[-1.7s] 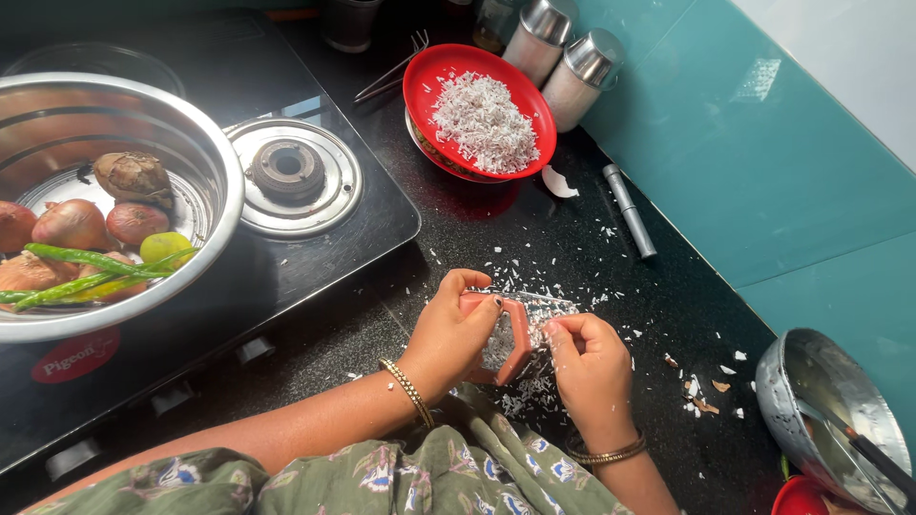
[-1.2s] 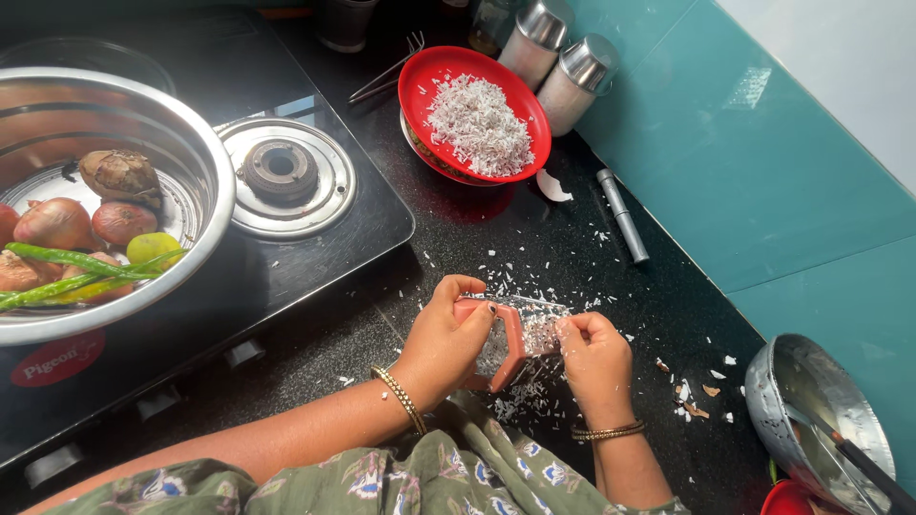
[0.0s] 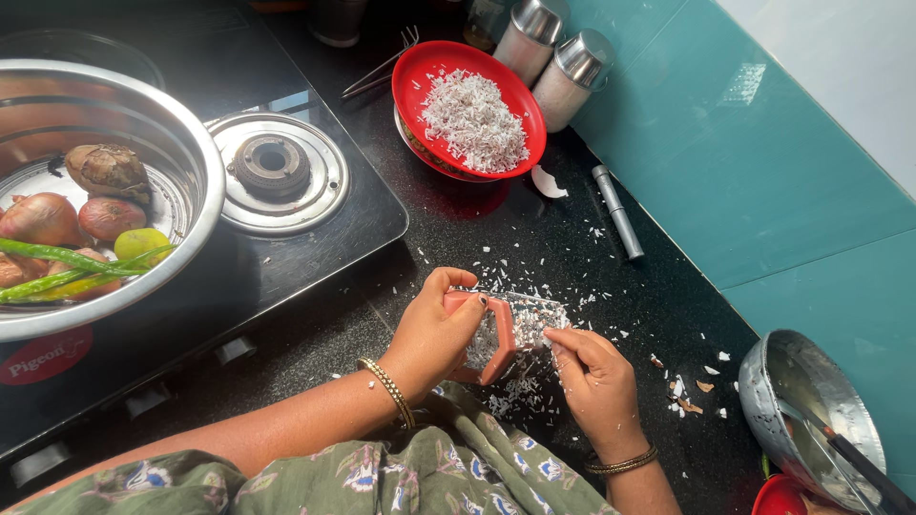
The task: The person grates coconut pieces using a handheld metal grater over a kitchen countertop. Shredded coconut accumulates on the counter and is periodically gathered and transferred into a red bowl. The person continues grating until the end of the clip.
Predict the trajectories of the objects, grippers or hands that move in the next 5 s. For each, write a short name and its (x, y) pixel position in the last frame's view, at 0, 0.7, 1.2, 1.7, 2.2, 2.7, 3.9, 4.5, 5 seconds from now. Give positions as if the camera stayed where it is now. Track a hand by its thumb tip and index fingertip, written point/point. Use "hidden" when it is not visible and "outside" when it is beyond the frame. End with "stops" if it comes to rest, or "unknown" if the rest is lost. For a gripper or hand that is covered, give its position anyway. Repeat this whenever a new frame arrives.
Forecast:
metal box grater with pink handle: (502, 333) (503, 334) (503, 335) (504, 334) (508, 321) (486, 313) (504, 301) (502, 302) (508, 308)
small coconut piece: (547, 335) (549, 335) (549, 330) (535, 332) (548, 312) (535, 307) (537, 292) (522, 285) (532, 283)
left hand: (478, 300)/(473, 283) (482, 301)/(474, 284) (478, 306)/(473, 287) (480, 301)/(474, 282) (487, 285)/(478, 270) (466, 273)/(453, 260) (479, 263)/(458, 250) (477, 267)/(457, 253) (482, 271)/(462, 257)
right hand: (555, 346)/(548, 333) (556, 338)/(555, 327) (548, 326)/(550, 333) (546, 325)/(545, 333) (547, 312)/(546, 317) (544, 313)/(541, 303) (546, 294)/(542, 287) (531, 285)/(528, 289) (532, 279)/(532, 286)

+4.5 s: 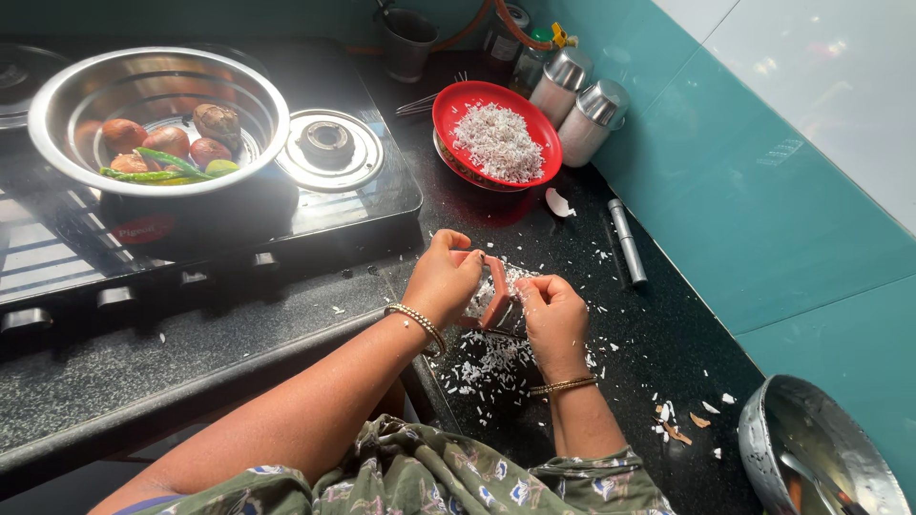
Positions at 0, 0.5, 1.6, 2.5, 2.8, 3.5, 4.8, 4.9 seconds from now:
small coconut piece: (520, 285) (530, 285) (527, 295) (538, 295) (537, 299) hidden hidden hidden
left hand: (477, 254)/(463, 244) (479, 257)/(466, 246) (473, 261)/(461, 250) (475, 264)/(463, 251) (470, 259)/(458, 244) (452, 255)/(439, 244) (476, 265)/(465, 252) (476, 264)/(463, 252)
right hand: (527, 285)/(526, 291) (530, 281)/(530, 289) (528, 294)/(526, 297) (533, 288)/(532, 293) (536, 297)/(536, 297) (659, 408)/(666, 403) (527, 298)/(526, 301) (530, 290)/(530, 295)

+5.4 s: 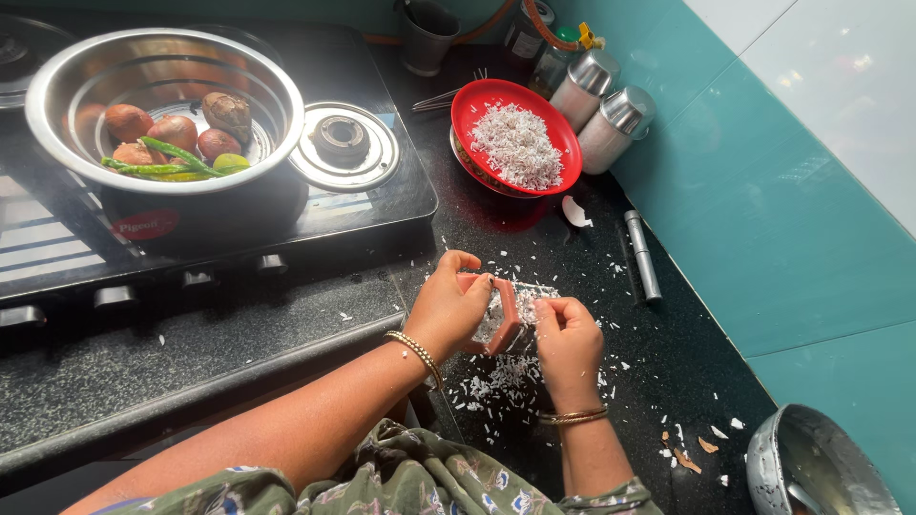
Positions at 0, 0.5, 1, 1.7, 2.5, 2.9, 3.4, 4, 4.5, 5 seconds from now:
small coconut piece: (537, 303) (538, 303) (533, 302) (527, 305) (542, 303) (526, 301) (557, 319) (553, 318) stops
right hand: (543, 303)/(539, 310) (540, 301)/(543, 311) (540, 299)/(537, 312) (535, 303)/(531, 311) (542, 304)/(541, 315) (534, 300)/(533, 309) (554, 315)/(552, 328) (553, 311)/(552, 323) (551, 313)/(549, 329) (550, 316)/(547, 332)

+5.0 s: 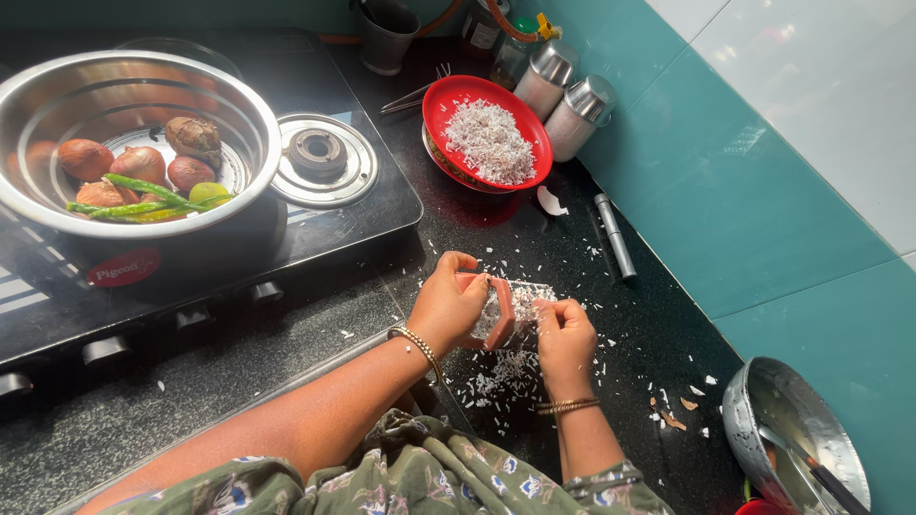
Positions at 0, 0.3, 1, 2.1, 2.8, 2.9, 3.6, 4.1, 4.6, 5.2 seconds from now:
metal box grater with pink handle: (505, 312) (504, 311) (502, 311) (498, 310) (497, 314) (499, 313) (495, 312) (478, 310) (456, 300) (465, 301)
left hand: (483, 280)/(470, 267) (481, 280)/(470, 265) (481, 279)/(468, 265) (475, 278)/(466, 265) (476, 281)/(464, 266) (475, 281)/(464, 268) (472, 279)/(460, 264) (449, 276)/(437, 262) (424, 265)/(413, 256) (434, 264)/(425, 255)
right hand: (539, 304)/(538, 319) (533, 303)/(531, 313) (534, 294)/(535, 310) (538, 318)/(538, 315) (531, 305)/(532, 315) (539, 305)/(539, 314) (523, 313)/(523, 310) (659, 391)/(663, 387) (625, 369)/(657, 363) (666, 383)/(667, 386)

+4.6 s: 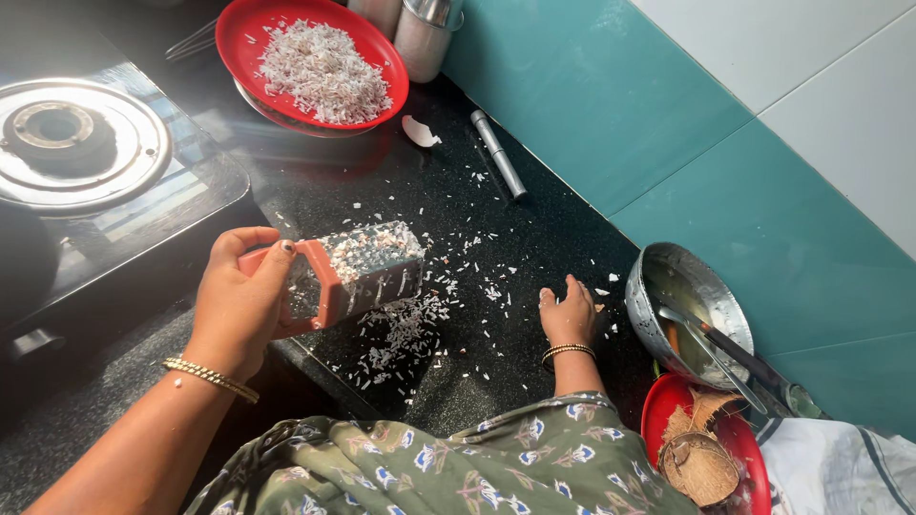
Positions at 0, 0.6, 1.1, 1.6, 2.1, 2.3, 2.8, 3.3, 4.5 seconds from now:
metal box grater with pink handle: (343, 276) (354, 275) (369, 272) (383, 269) (385, 272) stops
small brown-skinned coconut piece: hidden hidden (540, 257) (489, 249) (423, 254) (429, 249) (424, 253) (437, 244) (441, 257)
left hand: (289, 249)/(276, 239) (301, 245)/(291, 234) (319, 242)/(305, 234) (336, 245)/(324, 237) (348, 244)/(334, 233) (347, 245)/(335, 234) stops
right hand: (544, 287)/(572, 272) (584, 287)/(586, 290) (552, 256)/(545, 253) (500, 253)/(497, 251) (425, 256)/(427, 258) (431, 248)/(432, 254) (429, 248)/(431, 258) (431, 244)/(433, 258) (444, 251)/(440, 253)

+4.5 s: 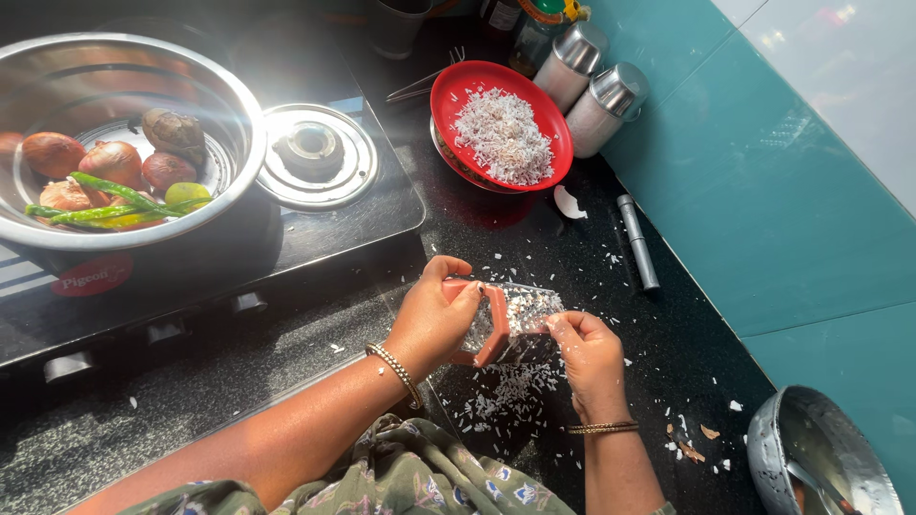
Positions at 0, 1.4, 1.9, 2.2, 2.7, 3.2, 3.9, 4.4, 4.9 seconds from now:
small brown-skinned coconut piece: (548, 322) (522, 330) (531, 323) (531, 327) (531, 323) (545, 323) (527, 321) (539, 316) (522, 328)
right hand: (553, 317)/(548, 317) (524, 339)/(528, 325) (537, 326)/(531, 320) (534, 325)/(534, 326) (535, 325)/(533, 323) (544, 320)/(543, 321) (536, 320)/(534, 327) (540, 317)/(541, 321) (530, 328)/(528, 337)

